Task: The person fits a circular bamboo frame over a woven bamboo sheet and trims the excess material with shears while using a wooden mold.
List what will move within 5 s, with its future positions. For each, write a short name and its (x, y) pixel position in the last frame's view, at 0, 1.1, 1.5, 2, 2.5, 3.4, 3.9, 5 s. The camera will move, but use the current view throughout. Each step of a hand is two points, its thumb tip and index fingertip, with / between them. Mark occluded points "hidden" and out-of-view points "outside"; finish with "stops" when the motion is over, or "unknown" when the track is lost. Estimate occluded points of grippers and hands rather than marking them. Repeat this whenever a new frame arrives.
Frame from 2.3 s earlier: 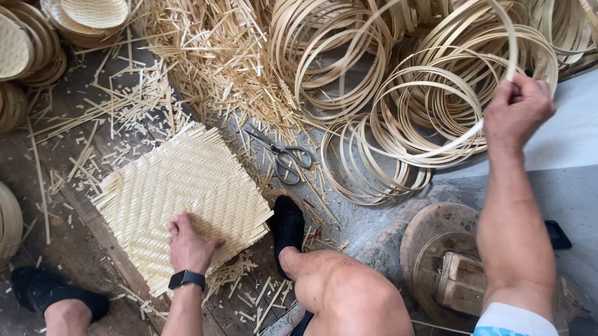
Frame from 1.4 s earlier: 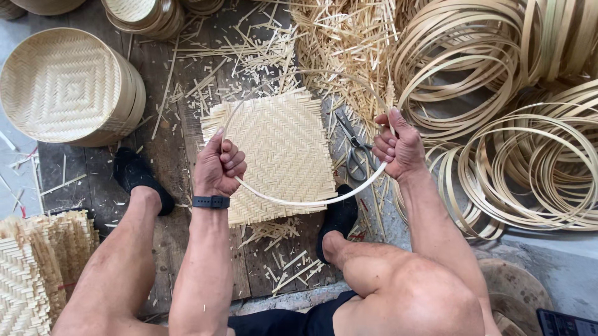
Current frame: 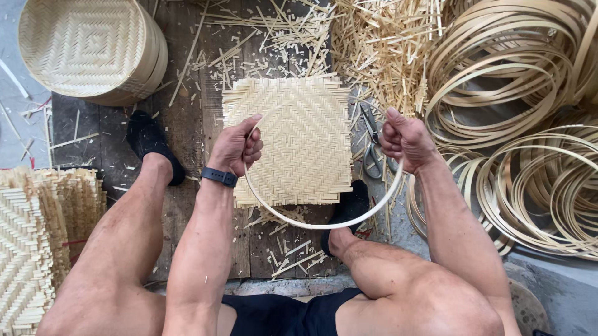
circular bamboo hoop: (322, 154) (298, 124) (291, 121) (286, 135) (288, 135) (286, 140) (297, 134) (287, 132)
woven bamboo sheet: (290, 140) (290, 140) (290, 140) (290, 140) (290, 140) (286, 137) (296, 130) (287, 133)
left hand: (256, 115)/(251, 134) (215, 124)/(231, 134) (213, 129)/(227, 128) (233, 143)/(225, 135) (237, 144)/(231, 142) (235, 145)/(232, 146) (294, 82)/(295, 78) (289, 75)/(286, 81)
right hand: (390, 108)/(393, 133) (372, 73)/(360, 101) (369, 97)/(351, 110) (338, 134)/(343, 120) (339, 131)/(343, 128) (336, 136)/(342, 133) (266, 184)/(272, 151) (325, 85)/(322, 109)

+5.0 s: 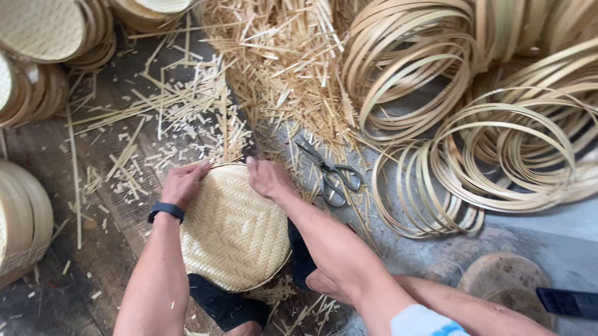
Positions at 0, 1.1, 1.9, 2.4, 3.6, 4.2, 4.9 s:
circular bamboo hoop: (234, 227) (228, 239) (244, 254) (244, 235) (243, 258) (244, 258) (242, 264)
woven bamboo sheet: (234, 227) (228, 237) (243, 252) (243, 233) (247, 258) (247, 257) (246, 264)
metal shears: (329, 173) (329, 173) (329, 173) (329, 173) (330, 193) (307, 212) (295, 205)
left hand: (206, 164)/(206, 166) (153, 227)/(160, 233) (155, 277)/(170, 283) (143, 279)/(167, 253) (282, 238)/(235, 217) (281, 250)/(249, 219) (281, 267)/(260, 229)
right hand: (250, 158)/(259, 181) (254, 168)/(259, 183) (300, 211)/(301, 206) (329, 182)/(310, 197) (335, 215)/(345, 196) (311, 222)/(319, 199) (312, 201)/(316, 197)

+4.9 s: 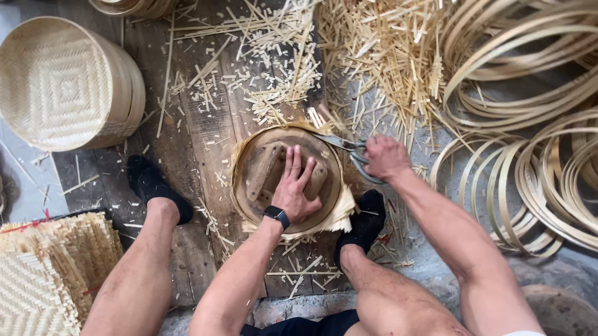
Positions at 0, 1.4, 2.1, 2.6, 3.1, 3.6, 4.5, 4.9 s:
circular bamboo hoop: (287, 180) (285, 175) (286, 176) (285, 173) stops
woven bamboo sheet: (290, 182) (283, 176) (285, 176) (282, 173) (284, 170) stops
round wooden mold: (287, 179) (285, 175) (286, 175) (284, 172) stops
metal shears: (353, 149) (342, 142) (347, 141) (342, 142) (339, 140) (357, 146) stops
left hand: (319, 198)/(313, 156) (322, 202)/(300, 163) (300, 220)/(305, 176) (323, 178)/(284, 148) (318, 193)/(295, 146) (307, 205)/(307, 155) (319, 185)/(290, 149) (316, 196)/(297, 153)
right hand: (372, 152)/(377, 150) (363, 146)/(368, 145) (357, 148)/(369, 140) (349, 153)/(366, 137) (350, 149)/(364, 134) (366, 155)/(378, 142) (372, 151)/(381, 151) (366, 146)/(375, 146)

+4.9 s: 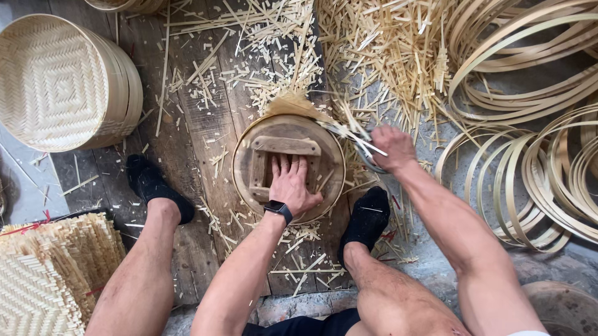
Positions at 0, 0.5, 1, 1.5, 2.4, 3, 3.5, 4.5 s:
metal shears: (363, 144) (363, 142) (370, 144) (369, 141) (371, 118) (374, 115) (408, 121) (408, 121)
left hand: (321, 194)/(300, 151) (309, 208)/(307, 160) (293, 210)/(311, 168) (286, 208)/(313, 180) (298, 209)/(311, 186) (289, 204)/(295, 194) (307, 118)/(312, 107) (289, 116)/(279, 126)
right hand: (372, 141)/(381, 141) (379, 141)/(384, 140) (379, 142)/(386, 142) (376, 148)/(387, 145) (373, 131)/(391, 120) (387, 130)/(401, 121) (355, 163)/(361, 170) (345, 174)/(351, 173)

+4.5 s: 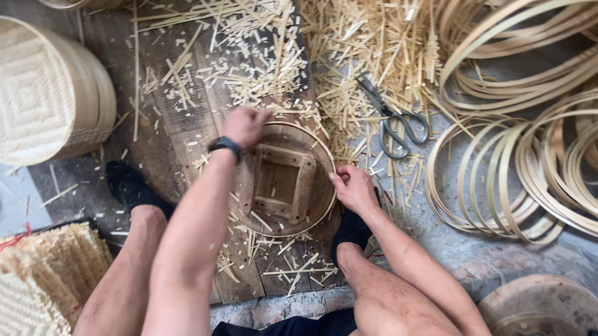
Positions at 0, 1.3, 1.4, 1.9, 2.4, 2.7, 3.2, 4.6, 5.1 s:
circular bamboo hoop: (281, 179) (283, 140) (284, 143) (282, 149) (288, 140) (209, 123) (261, 149) outside outside
woven bamboo sheet: hidden hidden hidden hidden (288, 140) (210, 125) (261, 149) outside outside
round wooden mold: (281, 179) (282, 141) (283, 144) (283, 149) (309, 174) (339, 192) (262, 159) stops
left hand: (271, 117)/(261, 128) (259, 188)/(258, 191) (264, 194)/(263, 195) (244, 182)/(243, 181) (249, 198)/(238, 163) (115, 156)/(133, 140) (186, 130)/(187, 128) (60, 148)/(59, 133) (63, 150)/(59, 131)
right hand: (333, 175)/(339, 173) (337, 165)/(339, 163) (338, 164)/(339, 165) (323, 163)/(332, 147) (366, 143)/(336, 130) (383, 169)/(357, 151) (351, 181)/(343, 183) (347, 173)/(352, 176) (346, 171)/(352, 173)

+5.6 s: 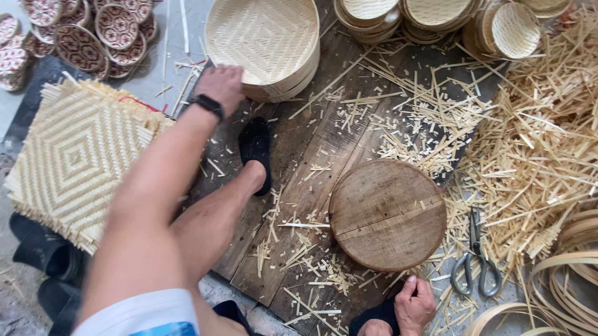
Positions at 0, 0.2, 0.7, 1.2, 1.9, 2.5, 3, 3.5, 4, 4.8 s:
woven bamboo sheet: (77, 159) (77, 159) (70, 152) (95, 152) (100, 146) (123, 66) (401, 221) (383, 216) (433, 256) (386, 208)
left hand: (243, 95)/(239, 65) (184, 154)/(145, 109) (135, 172)/(128, 166) (189, 178)/(140, 144) (161, 173)/(149, 172) (155, 146)/(149, 153) (352, 248)/(353, 243) (332, 192)/(324, 184) (387, 293)/(393, 290) (358, 242)/(367, 197)
right hand: (412, 276)/(410, 281) (413, 273)/(413, 278) (412, 270)/(411, 278) (412, 271)/(412, 276) (413, 271)/(411, 275) (408, 267)/(406, 265) (427, 262)/(426, 255) (410, 257)/(445, 250) (370, 252)/(390, 228) (375, 247)/(391, 226)

